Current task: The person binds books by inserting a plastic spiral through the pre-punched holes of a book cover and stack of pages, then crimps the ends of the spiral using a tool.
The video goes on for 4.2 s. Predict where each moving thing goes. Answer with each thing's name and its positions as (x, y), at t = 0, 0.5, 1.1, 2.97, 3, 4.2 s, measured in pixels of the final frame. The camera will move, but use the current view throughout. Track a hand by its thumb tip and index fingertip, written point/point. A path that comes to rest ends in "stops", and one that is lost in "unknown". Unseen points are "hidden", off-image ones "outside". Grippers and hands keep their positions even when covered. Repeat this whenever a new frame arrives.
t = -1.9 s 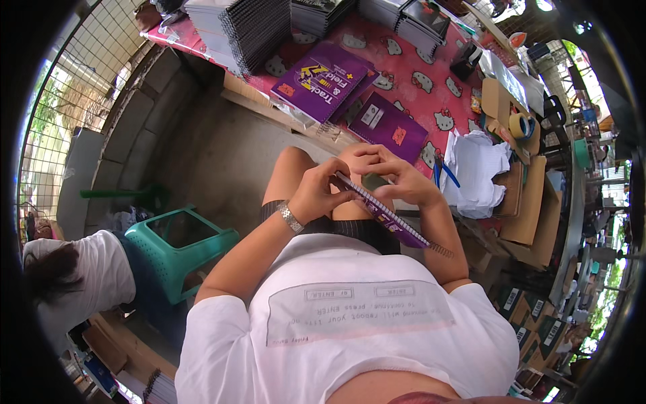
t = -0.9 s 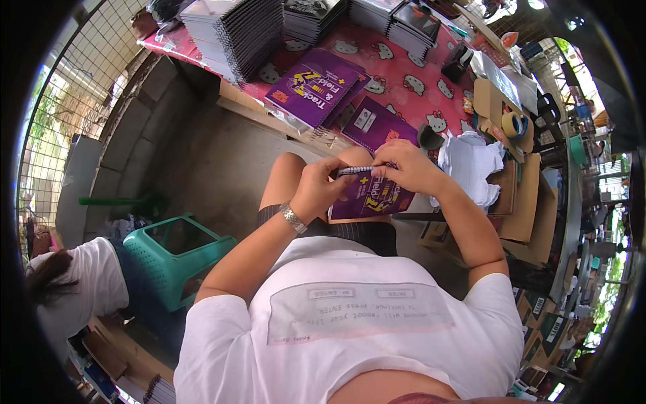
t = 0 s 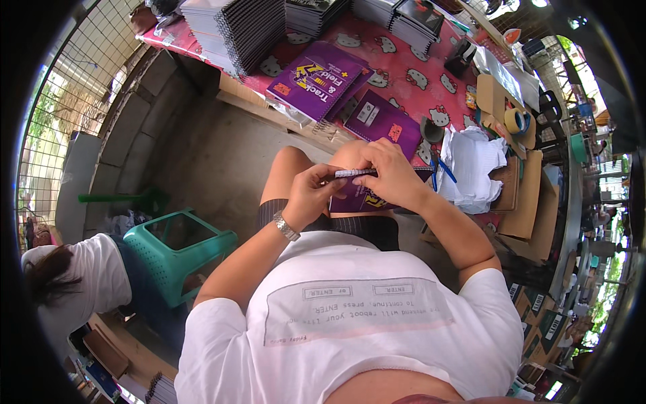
purple Track & Field notebook: (361, 194) (356, 196) (357, 195) (362, 179) (361, 179) (375, 159)
blue-handled pliers: (440, 168) (440, 168) (440, 168) (433, 165) (433, 166) (373, 204)
left hand: (341, 181)/(344, 172) (341, 183)/(344, 176) (341, 181)/(344, 175) (323, 166)/(326, 175) (325, 167)/(326, 174) (334, 146)/(335, 148)
right hand: (357, 180)/(362, 168) (357, 179)/(362, 169) (360, 179)/(361, 169) (428, 169)/(444, 161) (428, 170)/(443, 161) (377, 199)/(367, 182)

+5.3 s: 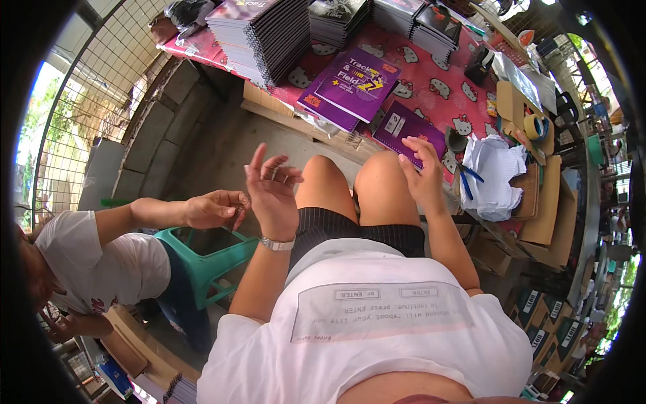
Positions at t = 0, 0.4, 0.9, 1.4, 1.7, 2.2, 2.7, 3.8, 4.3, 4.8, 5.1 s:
purple Track & Field notebook: (407, 132) (407, 132) (416, 136) (437, 120) (431, 127) (441, 126) (442, 130) stops
black plastic spiral coil: hidden hidden (455, 190) (456, 197) (452, 202) (461, 179) (460, 181) (461, 178) (460, 173) (459, 178) (463, 180)
left hand: (252, 169)/(267, 145) (394, 195)/(396, 184) (410, 163)/(418, 157) (442, 141)/(444, 139) (439, 144)/(448, 137) (447, 148)/(456, 145) (449, 158)/(456, 152) (450, 157)/(452, 152) (452, 158)/(454, 153) (452, 159)/(456, 154) (453, 160)/(461, 157)
right hand: (402, 155)/(407, 140) (380, 168)/(386, 127) (465, 174)/(459, 167) (472, 183)/(468, 172) (469, 185)/(469, 169) (470, 162)/(467, 154) (466, 173)/(471, 166) (468, 173)/(469, 163) (459, 175)/(463, 163) (460, 175)/(461, 165) (471, 169)/(474, 161)

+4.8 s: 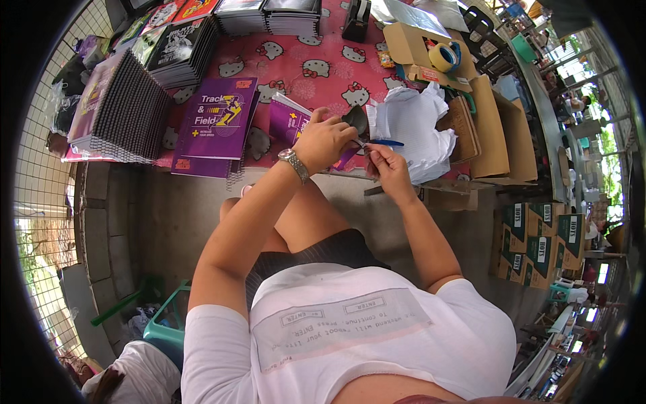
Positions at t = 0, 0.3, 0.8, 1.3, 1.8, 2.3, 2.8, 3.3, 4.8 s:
purple Track & Field notebook: (312, 130) (311, 133) (311, 130) (316, 137) (315, 143) (319, 134) (320, 137) (324, 136) (336, 157)
olive-green rubber piece: (355, 119) (355, 119) (355, 119) (354, 120) (366, 153) (365, 153) (372, 166) (363, 157) (358, 135)
black plastic spiral coil: (368, 160) (371, 163) (368, 161) (368, 164) (372, 181) (376, 179) (367, 183) (373, 191) (379, 177)
left hand: (351, 144)/(353, 137) (352, 146)/(360, 138) (353, 142)/(359, 132) (342, 155)/(333, 136) (338, 168)/(333, 146) (338, 158)/(336, 136) (336, 167)/(335, 151) (336, 167)/(337, 150) (311, 137)/(314, 125)
right hand: (367, 157)/(365, 145) (376, 147)/(376, 136) (369, 144)/(371, 133) (353, 123)/(354, 113) (381, 164)/(359, 150) (372, 151)/(355, 143) (376, 176)/(358, 154) (386, 168)/(367, 145) (363, 148)/(341, 124)

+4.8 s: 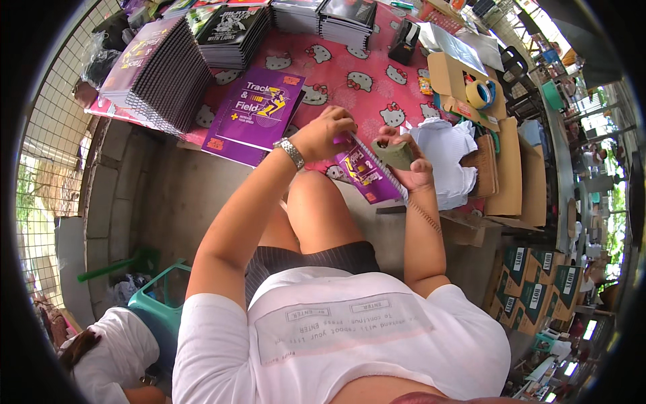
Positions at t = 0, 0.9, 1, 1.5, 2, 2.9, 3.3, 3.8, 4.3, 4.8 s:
purple Track & Field notebook: (367, 170) (369, 167) (368, 165) (369, 168) (345, 141) (357, 142) (360, 140) (238, 93) (265, 115) (261, 116)
blue-handled pliers: (421, 167) (421, 167) (421, 167) (421, 167) (401, 168) (338, 174) (342, 189) (372, 165) (367, 156) (366, 158)
olive-green rubber piece: (394, 154) (374, 142) (366, 137) (373, 136) (388, 130) stops
black plastic spiral coil: (406, 196) (397, 184) (393, 177) (394, 177) (351, 114) (357, 127) (360, 128) (280, 135) (293, 127) (291, 126)
left hand: (347, 146)/(353, 135) (347, 147)/(349, 134) (348, 146)/(349, 132) (346, 147)/(342, 127) (319, 133)/(313, 137) (324, 148)/(322, 138) (328, 152)/(330, 141) (301, 56)/(306, 53) (245, 100)/(228, 85) (288, 179)/(279, 183)
right hand: (396, 166)/(379, 140) (382, 152)/(368, 131) (378, 152)/(366, 132) (380, 144)/(363, 126) (395, 163)/(406, 145) (344, 180)/(349, 150) (346, 182)/(337, 171) (366, 174)/(373, 158) (321, 141)/(326, 131) (366, 170)/(378, 149)

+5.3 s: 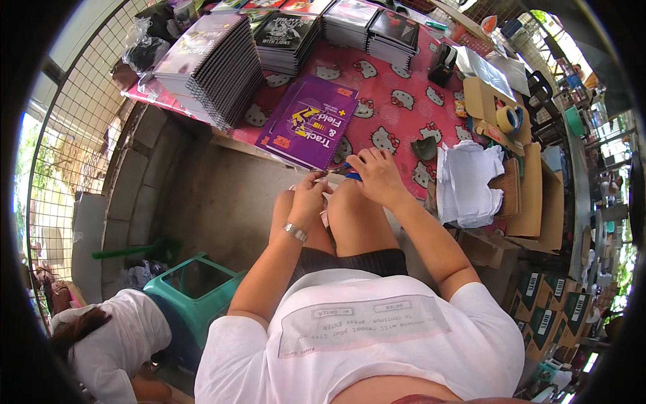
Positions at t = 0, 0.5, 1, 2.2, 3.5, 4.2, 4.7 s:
purple Track & Field notebook: (314, 123) (314, 123) (314, 123) (314, 123) (326, 101) (298, 128) (293, 186)
small stack of purple notebooks: (268, 141) (268, 141) (268, 141) (268, 141) (268, 141) (287, 144) (301, 214)
blue-handled pliers: (349, 172) (343, 175) (343, 178) (373, 157) (401, 158) stops
left hand: (323, 177)/(326, 175) (318, 169)/(324, 176) (317, 169)/(322, 178) (269, 206)/(273, 204) (344, 103)/(343, 94) (290, 108)/(288, 107) (277, 180)/(281, 179)
right hand: (356, 178)/(354, 161) (352, 175)/(352, 169) (343, 186)/(349, 181) (370, 160)/(381, 145) (399, 127)/(400, 124) (328, 126)/(331, 121) (321, 179)/(309, 185)

